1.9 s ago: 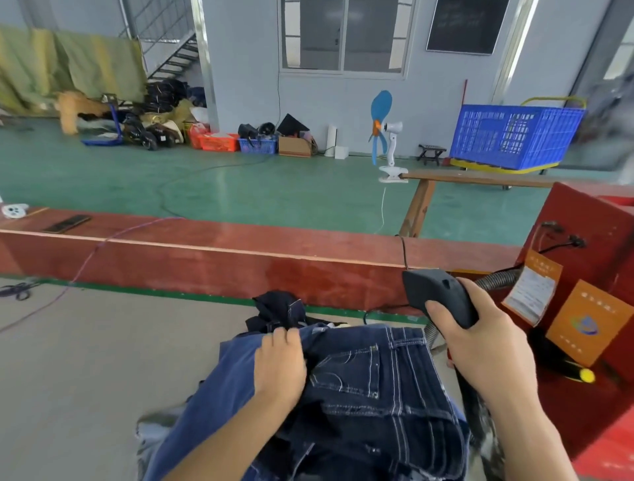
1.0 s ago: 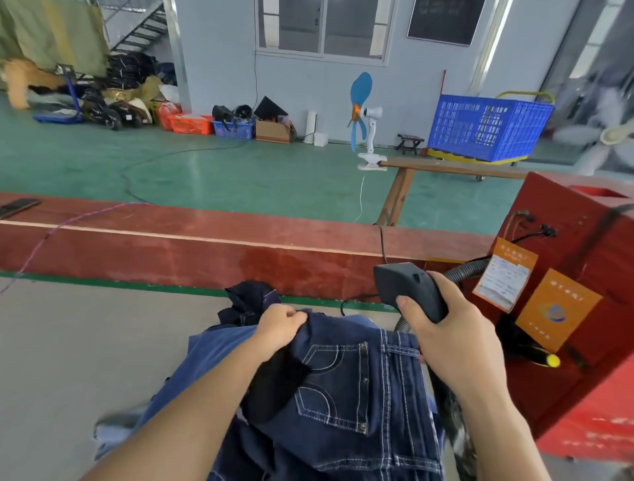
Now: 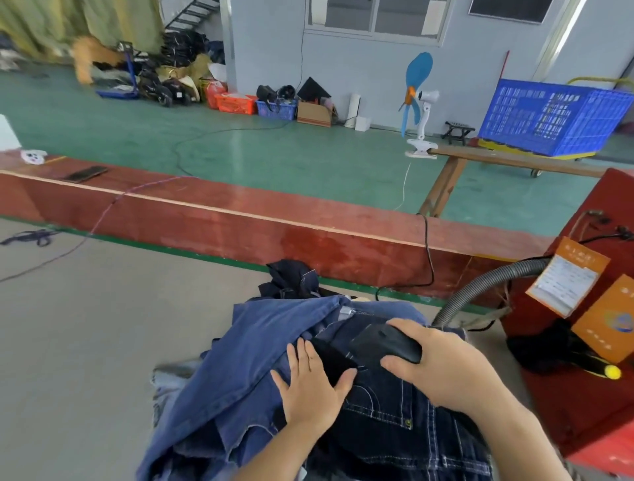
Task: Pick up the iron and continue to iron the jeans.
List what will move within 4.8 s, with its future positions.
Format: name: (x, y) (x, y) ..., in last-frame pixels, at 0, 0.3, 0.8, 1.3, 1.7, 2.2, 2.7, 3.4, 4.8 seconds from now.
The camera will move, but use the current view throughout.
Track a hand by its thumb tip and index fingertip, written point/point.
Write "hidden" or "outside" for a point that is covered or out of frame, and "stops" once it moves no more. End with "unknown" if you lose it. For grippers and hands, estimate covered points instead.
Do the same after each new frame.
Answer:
black handheld iron with hose: (384, 344) (378, 362) (361, 360) (335, 345) (366, 326) (330, 346) (425, 292) (459, 294) (481, 289)
dark denim shorts with white stitching: (396, 402) (396, 402) (396, 402) (396, 402) (396, 402) (396, 402) (379, 406) (393, 402) (339, 344)
left hand: (350, 365)/(302, 338) (351, 381)/(305, 340) (353, 385)/(306, 339) (354, 382)/(298, 338) (353, 384)/(295, 338) (355, 382)/(294, 336) (300, 383)/(286, 413) (318, 374)/(321, 365) (289, 254)/(291, 276)
right hand: (381, 352)/(380, 317) (378, 369)/(371, 336) (361, 364)/(354, 328) (336, 345)/(337, 316) (363, 332)/(364, 298) (329, 349)/(329, 321) (419, 299)/(434, 271) (450, 298)/(467, 280) (473, 292)/(491, 277)

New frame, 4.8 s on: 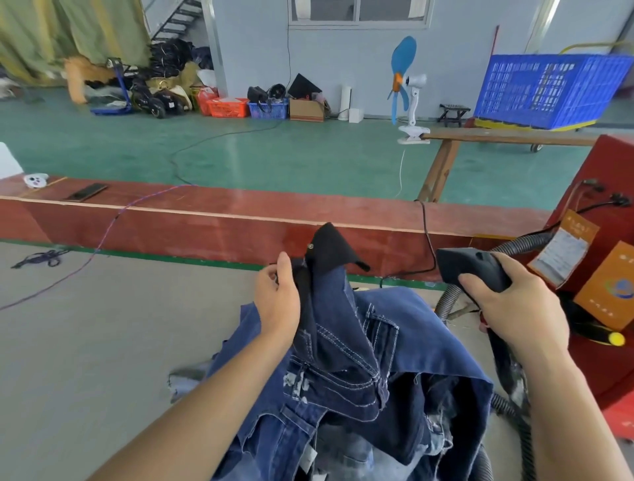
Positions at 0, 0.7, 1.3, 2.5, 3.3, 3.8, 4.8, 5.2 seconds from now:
black handheld iron with hose: (472, 268) (471, 267) (476, 269) (463, 268) (462, 272) (458, 273) (452, 272) (450, 274)
dark denim shorts with white stitching: (337, 332) (341, 305) (318, 323) (284, 321) (298, 370) (300, 371) (288, 359) (292, 371)
left hand: (283, 251)/(287, 272) (366, 357)/(364, 317) (288, 353)/(307, 309) (203, 257)/(218, 254) (346, 321)/(345, 315) (350, 315)/(366, 303) (371, 350)/(364, 352) (372, 351)/(375, 340)
right hand: (463, 271)/(481, 255) (463, 271)/(480, 251) (468, 273)/(488, 251) (456, 273)/(471, 253) (457, 276)/(467, 261) (453, 278)/(464, 257) (448, 278)/(461, 252) (446, 278)/(459, 253)

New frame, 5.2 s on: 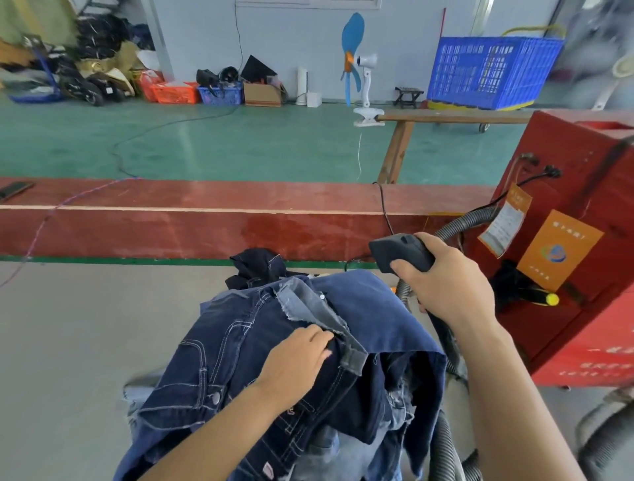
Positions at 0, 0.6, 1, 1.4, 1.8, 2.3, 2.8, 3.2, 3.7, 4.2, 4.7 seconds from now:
black handheld iron with hose: (401, 253) (403, 250) (399, 250) (398, 253) (393, 253) (393, 257) (393, 261) (355, 323) (343, 340) (326, 337) (350, 314)
dark denim shorts with white stitching: (253, 367) (268, 360) (262, 365) (261, 366) (268, 362) (251, 366) (243, 371) stops
left hand: (331, 337)/(335, 325) (323, 302)/(328, 299) (300, 328)/(310, 323) (284, 311)/(312, 274) (282, 312)/(294, 303) (349, 359)/(339, 317) (342, 375)/(329, 345) (341, 401)/(344, 341) (338, 410)/(347, 352) stops
right hand: (396, 257)/(408, 231) (400, 255)/(410, 230) (396, 256)/(406, 231) (394, 259)/(406, 231) (389, 258)/(402, 231) (388, 261)/(401, 233) (390, 267)/(397, 239) (352, 331)/(346, 294) (340, 344)/(333, 315) (325, 342)/(322, 308) (346, 326)/(347, 288)

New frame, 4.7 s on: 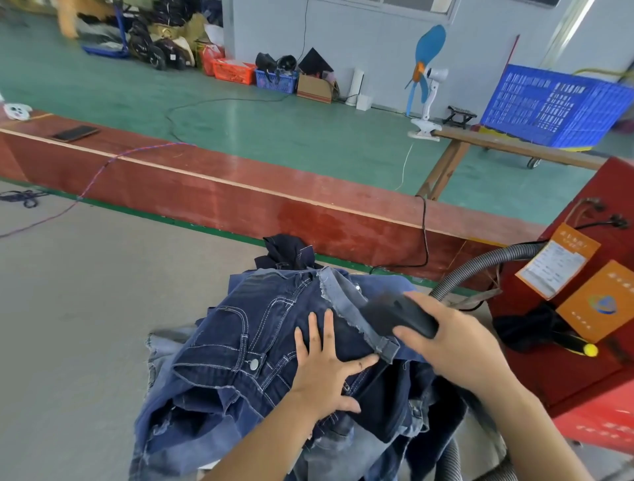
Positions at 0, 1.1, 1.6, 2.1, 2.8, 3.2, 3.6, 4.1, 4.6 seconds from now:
black handheld iron with hose: (398, 314) (356, 319) (387, 305) (376, 332) (387, 327) (353, 325) (382, 297) (352, 322) (389, 337)
left hand: (360, 401)/(378, 350) (354, 391)/(366, 343) (352, 395)/(369, 344) (350, 400)/(371, 354) stops
right hand: (393, 325)/(398, 289) (356, 321)/(358, 299) (387, 311)/(388, 281) (376, 335)/(375, 311) (389, 333)/(386, 305) (355, 328)/(359, 301) (382, 303)/(388, 272) (353, 326)/(357, 299) (390, 347)/(387, 323)

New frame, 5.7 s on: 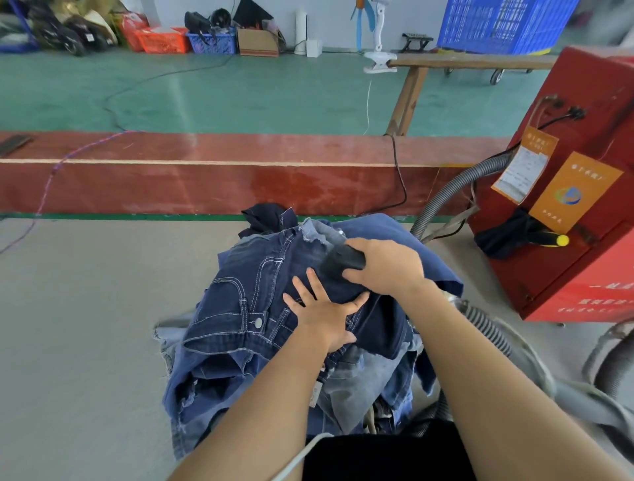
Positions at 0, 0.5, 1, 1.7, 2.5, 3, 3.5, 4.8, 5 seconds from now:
black handheld iron with hose: (343, 261) (375, 258) (389, 204) (392, 215) (339, 264) (312, 245) (350, 251) (343, 262) (333, 261)
left hand: (353, 332)/(364, 287) (361, 351)/(368, 293) (365, 342)/(365, 296) (392, 328)/(355, 274) (390, 360)/(371, 294) (378, 357)/(374, 325) (384, 361)/(369, 289) (386, 363)/(373, 292) (385, 361)/(377, 305)
right hand: (344, 264)/(342, 240) (377, 266)/(373, 248) (386, 213)/(393, 183) (392, 222)/(396, 197) (340, 269)/(343, 248) (313, 248)/(318, 224) (350, 253)/(355, 239) (342, 268)/(345, 250) (333, 265)/(339, 245)

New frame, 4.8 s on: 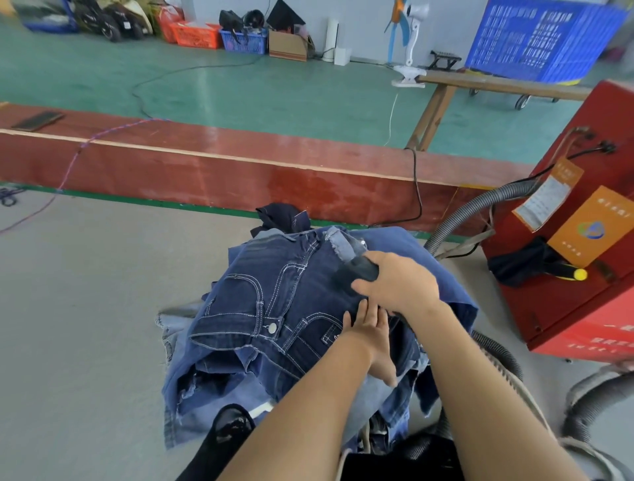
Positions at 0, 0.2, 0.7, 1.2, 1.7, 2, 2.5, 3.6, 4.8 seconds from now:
black handheld iron with hose: (358, 271) (347, 269) (346, 202) (367, 240) (402, 215) (388, 237) (368, 282) (370, 259) (374, 286)
dark denim shorts with white stitching: (291, 301) (291, 301) (291, 301) (294, 303) (299, 310) (298, 312) stops
left hand: (390, 379)/(384, 305) (389, 376)/(386, 318) (384, 372)/(380, 308) (345, 298)/(335, 291) (370, 321)/(370, 304) (379, 308)/(368, 281) (396, 362)/(381, 318) (385, 374)/(385, 323) (391, 386)/(390, 322)
right hand: (356, 277)/(361, 260) (347, 273)/(355, 254) (342, 211)/(357, 183) (365, 245)/(370, 231) (397, 220)/(410, 199) (389, 242)/(393, 237) (367, 286)/(372, 269) (369, 264)/(373, 240) (372, 288)/(378, 274)

